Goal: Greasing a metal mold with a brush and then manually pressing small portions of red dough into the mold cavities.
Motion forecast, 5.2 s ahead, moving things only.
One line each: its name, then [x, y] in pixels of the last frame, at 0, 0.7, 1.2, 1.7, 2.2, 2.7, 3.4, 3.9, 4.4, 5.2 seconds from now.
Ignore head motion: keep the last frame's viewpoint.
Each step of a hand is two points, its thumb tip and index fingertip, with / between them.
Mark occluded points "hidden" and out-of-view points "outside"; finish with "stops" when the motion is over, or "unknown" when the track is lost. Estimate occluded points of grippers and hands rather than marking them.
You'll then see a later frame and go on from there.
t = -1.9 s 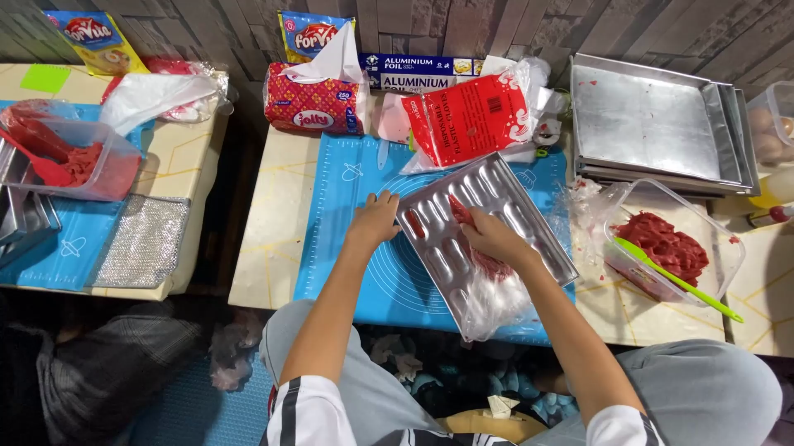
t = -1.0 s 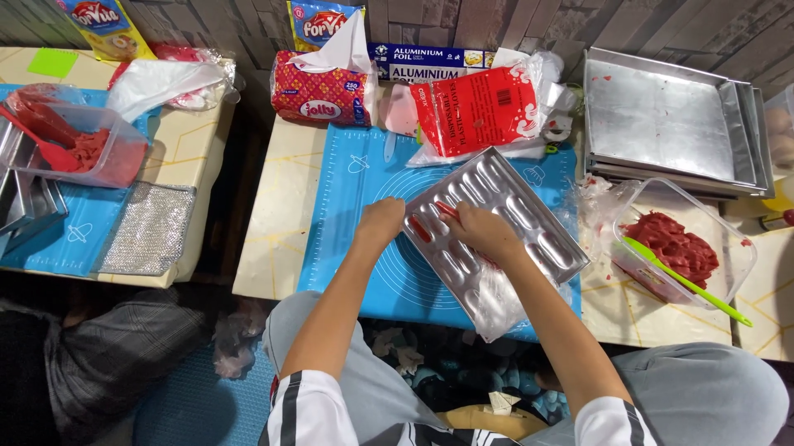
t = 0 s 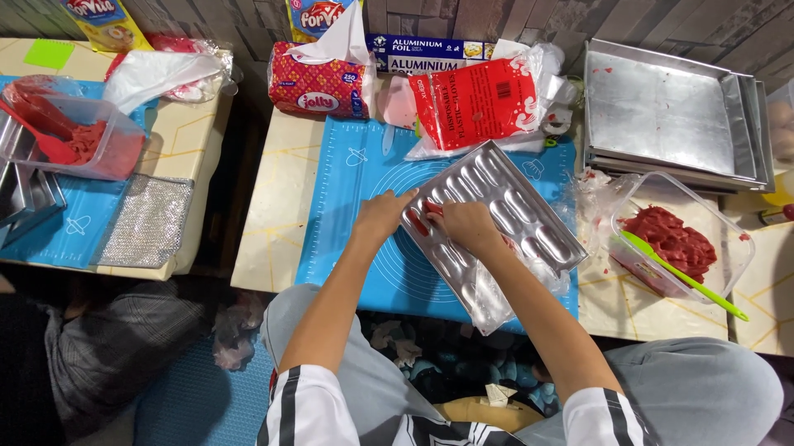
clear piping bag of red dough: [502, 248] [504, 250] [502, 255] [502, 255] [502, 258] [505, 262] [507, 266] [507, 267] [501, 266] [536, 270]
right hand: [431, 215]/[453, 217] [432, 216]/[454, 219] [433, 217]/[454, 224] [434, 218]/[454, 225] [437, 220]/[453, 226] [439, 222]/[457, 228] [441, 228]/[460, 231] [443, 230]/[463, 235] [443, 231]/[463, 238] [512, 243]/[518, 227]

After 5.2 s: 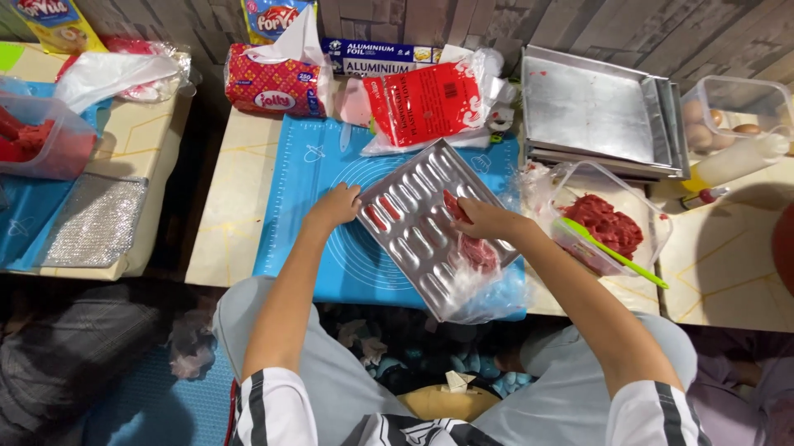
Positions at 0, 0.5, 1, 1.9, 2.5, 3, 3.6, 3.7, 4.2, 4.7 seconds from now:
metal mold tray with oval cavities: [442, 228] [446, 225] [470, 236] [474, 235] stops
left hand: [357, 199]/[356, 196] [388, 205]/[373, 201] [428, 248]/[417, 238] [434, 258]/[427, 243] [437, 255]/[432, 243] [431, 254]/[423, 238] [433, 255]/[425, 240] [435, 254]/[426, 238] [436, 256]/[428, 240] [439, 264]/[427, 242]
right hand: [453, 225]/[460, 212] [478, 227]/[487, 221] [495, 227]/[503, 215] [474, 205]/[469, 211] [486, 206]/[482, 210] [490, 203]/[474, 205] [482, 207]/[486, 208] [482, 205]/[487, 207] [482, 211]/[480, 211] [474, 194]/[480, 210]

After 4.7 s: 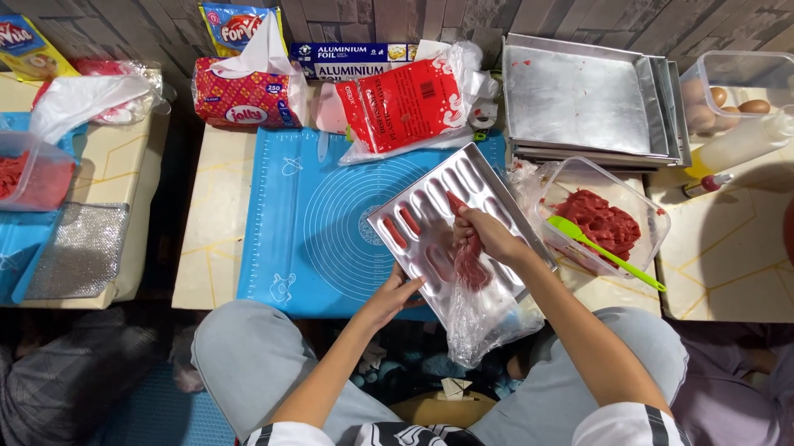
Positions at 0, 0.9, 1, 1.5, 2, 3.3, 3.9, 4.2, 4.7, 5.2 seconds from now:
clear piping bag of red dough: [470, 263] [475, 259] [476, 259] [477, 260] [478, 261] [484, 265] [488, 266] stops
right hand: [456, 206]/[463, 222] [426, 214]/[447, 217] [427, 214]/[446, 216] [423, 212]/[440, 216] [424, 212]/[442, 218] [433, 216]/[449, 224] [436, 221]/[450, 228] [438, 224]/[451, 229] [439, 228]/[454, 234] [437, 229]/[454, 242]

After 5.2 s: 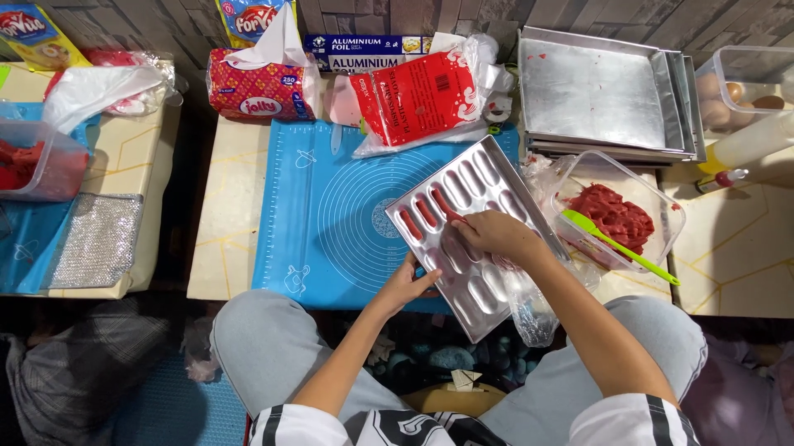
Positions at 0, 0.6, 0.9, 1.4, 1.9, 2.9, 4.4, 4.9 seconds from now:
clear piping bag of red dough: [512, 265] [514, 266] [514, 264] [519, 263] [514, 246] [506, 238] [509, 245] [513, 249]
right hand: [458, 225]/[473, 238] [458, 228]/[476, 241] [456, 223]/[475, 239] [463, 228]/[484, 243] [475, 196]/[489, 201] [465, 190]/[483, 195] [466, 197]/[481, 201] [468, 201]/[482, 205]

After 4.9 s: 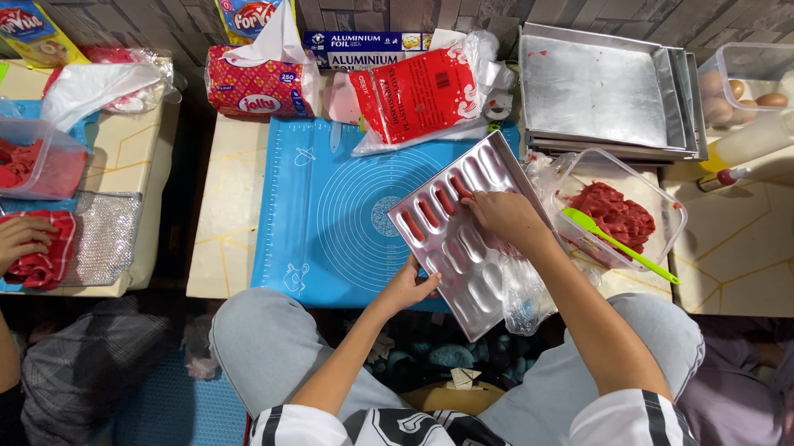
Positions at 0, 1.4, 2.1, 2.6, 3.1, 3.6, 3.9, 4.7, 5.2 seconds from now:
left hand: [436, 276]/[431, 255] [436, 273]/[427, 244] [436, 270]/[427, 248] [437, 269]/[428, 250] [437, 269]/[426, 247] [439, 269]/[425, 247] [436, 268]/[426, 247] [419, 249]/[413, 239] [424, 249]/[414, 237]
right hand: [468, 203]/[482, 207] [473, 207]/[485, 214] [474, 206]/[484, 199] [475, 205]/[479, 198] [471, 201]/[477, 197] [475, 201]/[478, 198] [482, 211]/[487, 191] [498, 215]/[504, 226] [504, 210]/[500, 219]

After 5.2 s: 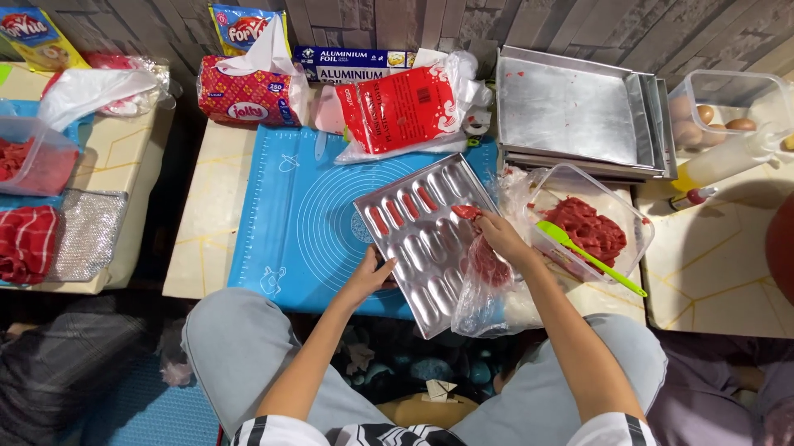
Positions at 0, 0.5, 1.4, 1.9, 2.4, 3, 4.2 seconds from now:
clear piping bag of red dough: [489, 261] [485, 262] [485, 265] [487, 264] [489, 263] [486, 251] [481, 243]
left hand: [395, 256]/[387, 245] [395, 255]/[389, 246] [394, 257]/[388, 248] [393, 256]/[388, 248] [399, 262]/[388, 244] [412, 264]/[389, 246] [398, 263]/[392, 253]
right hand: [475, 220]/[472, 229] [479, 216]/[471, 220] [461, 221]/[465, 237] [472, 216]/[465, 227] [476, 210]/[468, 219] [451, 198]/[462, 208] [436, 189]/[455, 195]

